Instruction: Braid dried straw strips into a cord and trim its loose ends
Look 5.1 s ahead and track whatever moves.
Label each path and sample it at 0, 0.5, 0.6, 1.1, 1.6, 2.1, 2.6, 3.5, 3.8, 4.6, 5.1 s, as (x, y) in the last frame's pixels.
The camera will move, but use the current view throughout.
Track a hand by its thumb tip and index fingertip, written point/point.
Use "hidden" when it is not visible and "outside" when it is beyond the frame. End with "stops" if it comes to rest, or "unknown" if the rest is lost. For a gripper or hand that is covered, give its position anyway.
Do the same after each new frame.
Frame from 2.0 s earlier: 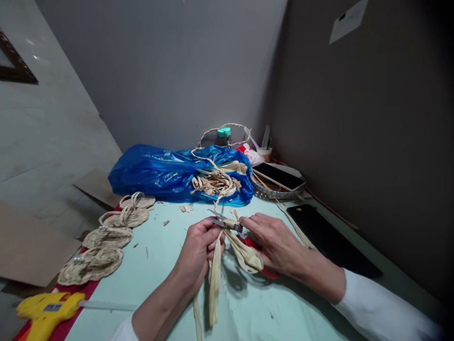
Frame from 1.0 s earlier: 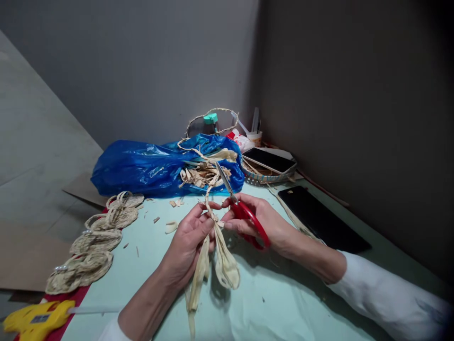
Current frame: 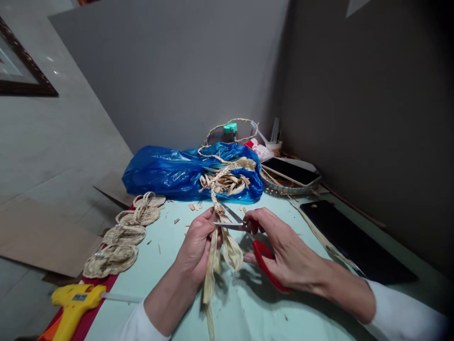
red-handled scissors: (254, 237) (254, 239) (253, 238) (254, 238) (255, 240) (255, 240) (255, 241) (257, 243) (257, 240) (285, 200) (299, 209)
braided straw cord: (214, 197) (211, 198) (216, 199) (212, 197) (215, 196) (214, 195) (226, 196) (228, 200) (229, 201) (250, 214) (252, 210)
left hand: (231, 217)/(225, 210) (227, 214)/(224, 210) (231, 215)/(229, 212) (226, 213)/(222, 212) (228, 211)/(225, 213) (227, 214)/(224, 209) (241, 235)/(233, 218) unknown
right hand: (245, 253)/(246, 228) (247, 253)/(244, 229) (249, 248)/(244, 228) (249, 250)/(244, 227) (248, 250)/(244, 228) (246, 253)/(243, 231) (245, 248)/(244, 229) (257, 244)/(250, 236) (258, 241)/(256, 243) (283, 205)/(286, 208) (243, 211)/(246, 221)

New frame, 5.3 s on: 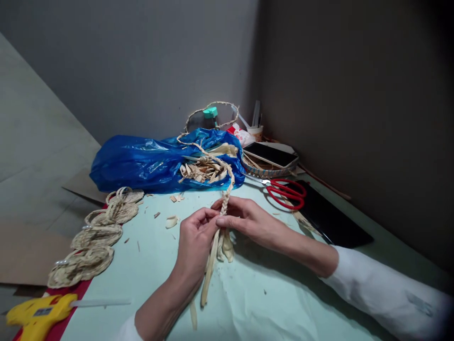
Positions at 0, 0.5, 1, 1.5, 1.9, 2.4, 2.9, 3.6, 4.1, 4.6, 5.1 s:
left hand: (228, 216)/(223, 221) (223, 217)/(223, 228) (218, 221)/(223, 225) (234, 238)/(240, 226) (229, 214)/(229, 220) (224, 219)/(226, 235) (225, 219)/(227, 226) (235, 223)/(234, 235) (229, 221)/(232, 225) (224, 221)/(230, 227) (222, 223)/(222, 219)
right hand: (217, 217)/(214, 215) (226, 219)/(230, 232) (224, 215)/(236, 230) (225, 205)/(226, 216) (224, 211)/(227, 224) (231, 222)/(238, 227) (221, 249)/(226, 255) (227, 196)/(236, 205) (225, 224)/(227, 227) (222, 223)/(226, 234) (228, 215)/(233, 228)

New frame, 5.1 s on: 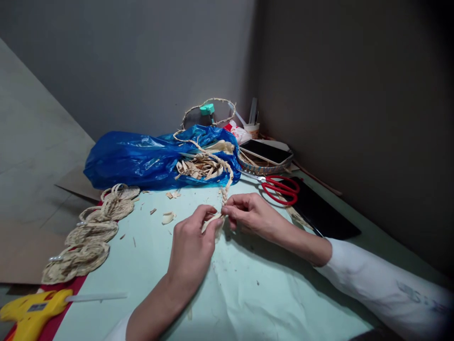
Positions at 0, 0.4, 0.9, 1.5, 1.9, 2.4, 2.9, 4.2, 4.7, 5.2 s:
braided straw cord: (225, 193) (226, 191) (224, 191) (221, 195) (221, 194) (236, 201) (228, 195) (152, 175) (216, 190) (234, 196)
left hand: (218, 217)/(218, 214) (227, 234)/(234, 225) (225, 212)/(226, 212) (219, 212)/(220, 227) (223, 213)/(225, 215) (245, 224)/(245, 228) (231, 217)/(232, 221) (150, 189)/(154, 188) (213, 210)/(214, 209) (230, 222)/(229, 231)
right hand: (224, 210)/(229, 222) (223, 207)/(226, 216) (220, 209)/(227, 219) (227, 215)/(225, 210) (226, 247)/(220, 241) (233, 185)/(246, 198) (233, 182)/(235, 192) (189, 281)/(174, 259) unknown

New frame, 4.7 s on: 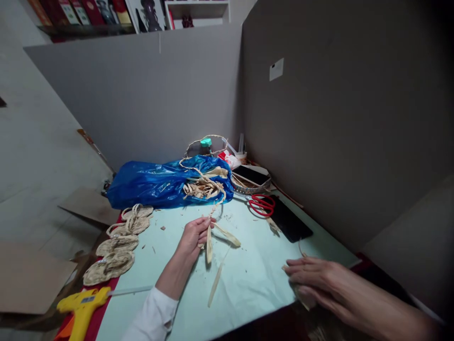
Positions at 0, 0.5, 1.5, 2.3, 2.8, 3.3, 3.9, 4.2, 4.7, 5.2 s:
braided straw cord: (216, 207) (229, 211) (215, 201) (214, 207) stops
left hand: (215, 221)/(215, 221) (227, 230)/(226, 236) (214, 218)/(217, 225) (211, 219)/(216, 221) (211, 220)/(216, 223) stops

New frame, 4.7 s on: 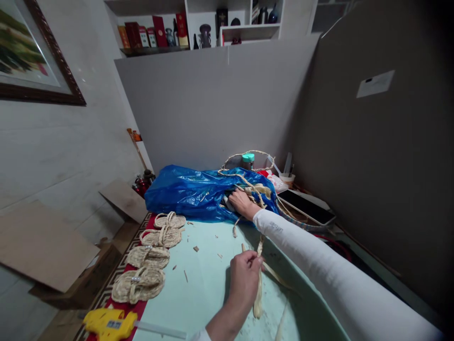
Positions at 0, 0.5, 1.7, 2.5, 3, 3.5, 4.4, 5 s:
braided straw cord: (261, 242) (264, 244) (265, 246) (267, 245) (267, 244) (268, 243) (275, 238) (280, 234)
wide dried straw strip: hidden hidden hidden hidden hidden hidden (263, 230) (259, 247)
curved dried straw strip: hidden hidden hidden hidden hidden hidden (272, 237) (275, 257)
right hand: (229, 206)/(228, 199) (229, 202)/(231, 195) (235, 204)/(235, 197) (239, 193)/(240, 187) (238, 192)/(239, 187) (247, 192)/(249, 187) (289, 245)/(294, 261) (284, 261)/(285, 272)

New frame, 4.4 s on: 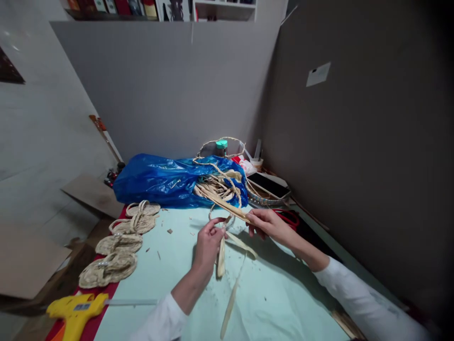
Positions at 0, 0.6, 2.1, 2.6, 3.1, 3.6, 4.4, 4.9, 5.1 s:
braided straw cord: (238, 211) (241, 207) (242, 212) (242, 211) stops
wide dried straw strip: (227, 206) (224, 220) (243, 239) (241, 239) (242, 236) (244, 234) (242, 232) stops
curved dried straw strip: (231, 209) (233, 226) (258, 194) (299, 193) stops
right hand: (246, 215)/(251, 227) (243, 229)/(245, 238) (266, 201)/(267, 212) (256, 217)/(256, 217) (242, 229)/(246, 237) (242, 227)/(245, 232) (244, 223)/(244, 229) (238, 235)/(242, 232) (238, 235)/(241, 233)

